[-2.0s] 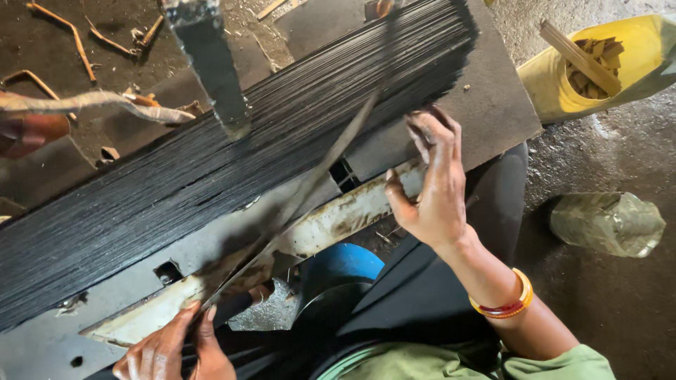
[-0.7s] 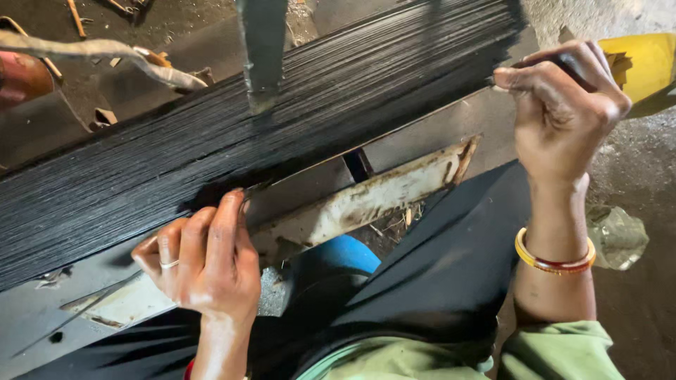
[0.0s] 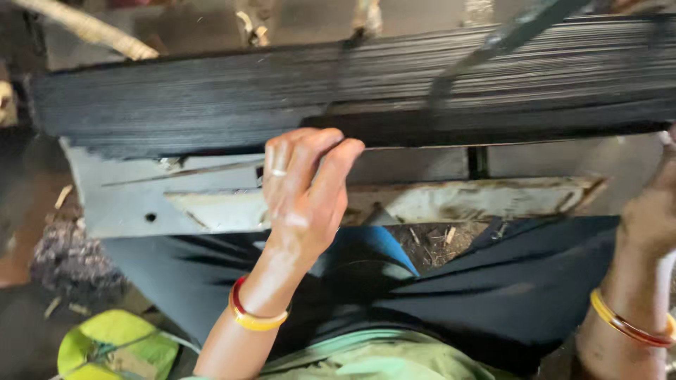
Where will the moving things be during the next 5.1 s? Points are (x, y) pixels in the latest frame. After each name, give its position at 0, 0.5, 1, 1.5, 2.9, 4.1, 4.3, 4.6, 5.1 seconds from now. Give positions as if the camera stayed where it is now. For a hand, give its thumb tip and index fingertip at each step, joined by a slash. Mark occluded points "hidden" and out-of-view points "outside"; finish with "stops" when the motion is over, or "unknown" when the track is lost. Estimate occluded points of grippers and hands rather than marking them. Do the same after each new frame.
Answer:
thin dark metal lamination strip: (386, 149) (385, 146) (391, 141) (393, 137) (351, 146) (330, 150) (333, 150) (338, 147) (344, 145)
knife with black taped handle: (518, 30) (518, 30) (518, 30) (518, 30) (518, 30) (419, 161) (393, 199) (418, 201) (485, 88)
left hand: (340, 163)/(352, 145) (345, 153)/(346, 151) (340, 162)/(345, 159) (345, 161)/(346, 165) (329, 149)/(325, 135) (311, 156)/(300, 147) (310, 155)/(299, 149) (313, 150)/(300, 145) (266, 151)/(260, 142)

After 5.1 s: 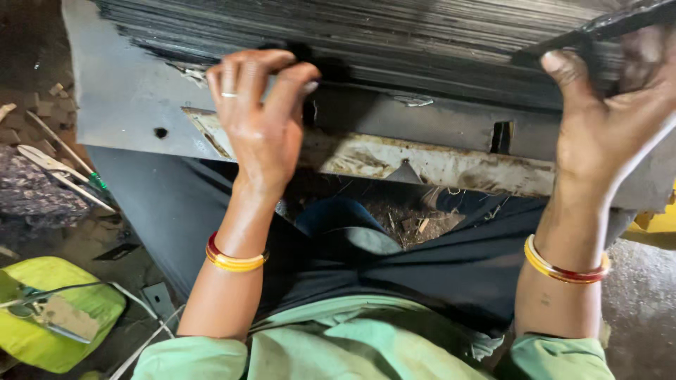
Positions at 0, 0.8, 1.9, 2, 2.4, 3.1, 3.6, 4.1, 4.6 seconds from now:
pale rust-stained metal lamination strip: (405, 159) (405, 159) (403, 150) (404, 152) (377, 159) (348, 82) (362, 82) (379, 95) (391, 97)
knife with black taped handle: (613, 26) (577, 29) stops
left hand: (311, 83)/(313, 69) (290, 81)/(288, 83) (366, 173)/(375, 121) (368, 164)/(381, 131) (270, 143)/(277, 118) (114, 37)/(97, 26) (104, 37)/(91, 32) (119, 70)/(109, 57) (134, 69)/(128, 60)
right hand: (566, 68)/(634, 26) (548, 126)/(545, 133) (417, 164)/(434, 128) (426, 165)/(449, 137) (433, 160)/(444, 152) (430, 119)/(438, 102) (452, 101)/(446, 79) (466, 119)/(465, 114) (468, 108)/(477, 125)

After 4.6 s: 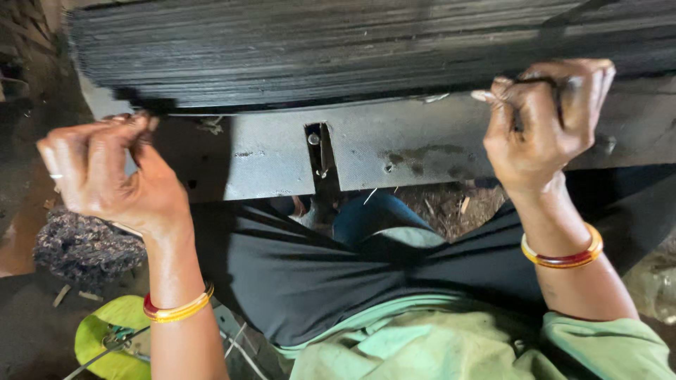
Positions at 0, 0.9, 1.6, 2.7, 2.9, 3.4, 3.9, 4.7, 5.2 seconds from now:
pale rust-stained metal lamination strip: (407, 96) (429, 92) (436, 94) (431, 99) (433, 98) (437, 96) (439, 97) (446, 94) (456, 96)
knife with black taped handle: (650, 5) outside (578, 152) (582, 122) (578, 140) (586, 150) (587, 153) (595, 114) (597, 85)
left hand: (153, 129)/(145, 124) (397, 98)/(403, 84) (399, 98)/(406, 90) (398, 100)/(403, 90) (399, 96)/(403, 90) (398, 99)/(403, 93) (396, 101)/(403, 94) (409, 110)/(421, 94) (408, 108)/(416, 88)
right hand: (495, 85)/(509, 102) (579, 37)/(613, 13) (532, 122)/(581, 121) (536, 93)/(553, 99) (527, 109)/(544, 112) (532, 109)/(543, 120) (524, 108)/(530, 121) (515, 87)/(538, 102) (518, 75)/(547, 80)

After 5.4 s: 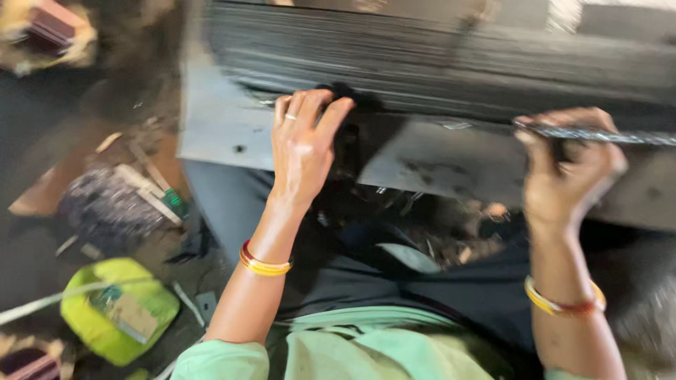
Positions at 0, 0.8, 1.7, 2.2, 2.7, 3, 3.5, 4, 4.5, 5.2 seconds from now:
pale rust-stained metal lamination strip: (444, 119) (440, 116) (401, 114) (408, 111) (396, 117) (399, 113) (394, 115) (390, 112) (387, 106) (370, 102)
knife with black taped handle: (586, 134) outside (464, 6) stops
left hand: (336, 122)/(345, 101) (266, 95)/(258, 83) (264, 86)/(228, 83) (275, 108)/(254, 99) (231, 95)/(215, 77) (246, 93)/(232, 79) (243, 84)/(236, 82) (241, 82)/(235, 83) (250, 92)/(238, 88) (251, 89)/(234, 84)
right hand: (524, 125)/(545, 129) (653, 123)/(664, 111) (292, 91)/(289, 79) (294, 95)/(295, 88) (300, 88)/(304, 91) (298, 86)/(302, 89) (295, 87)/(297, 93) (295, 87)/(299, 91) (287, 86)/(291, 86) (274, 82)/(280, 80)

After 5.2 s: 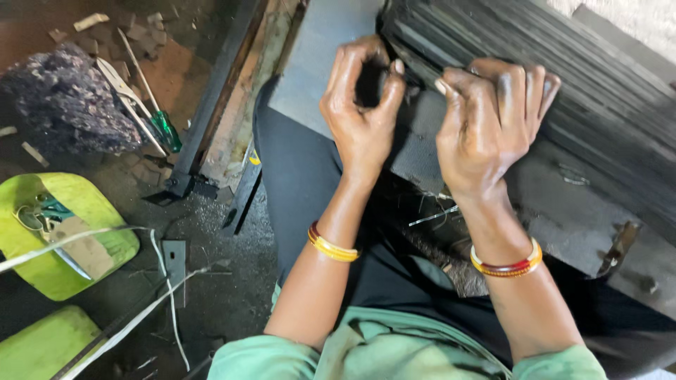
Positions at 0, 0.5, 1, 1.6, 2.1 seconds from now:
pale rust-stained metal lamination strip: (568, 158) (572, 159) (580, 163) (591, 188) (575, 184)
left hand: (393, 68)/(380, 54) (391, 72)/(380, 59) (389, 68)/(380, 54) (420, 96)/(429, 88) (412, 87)/(406, 102)
right hand: (449, 81)/(451, 79) (447, 82)/(449, 84) (440, 83)/(445, 95) (606, 214)/(628, 207) (614, 213)/(616, 223)

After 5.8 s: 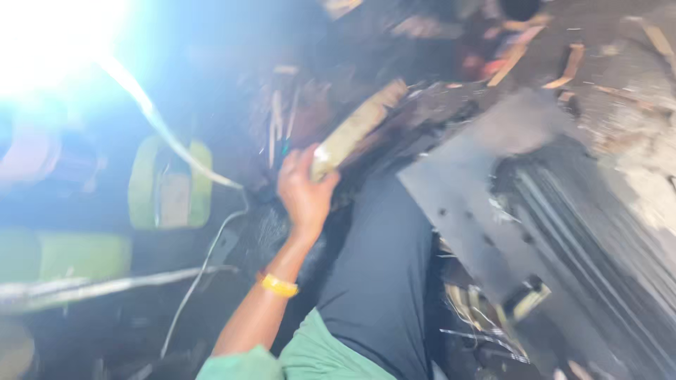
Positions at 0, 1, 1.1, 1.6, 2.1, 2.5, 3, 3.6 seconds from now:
bundle of rusty metal lamination strips: (354, 129) outside outside outside outside outside outside outside
left hand: (336, 174)/(319, 147) outside outside (499, 314)/(540, 301) outside/(596, 367) outside/(594, 374) outside (507, 345)/(524, 348)

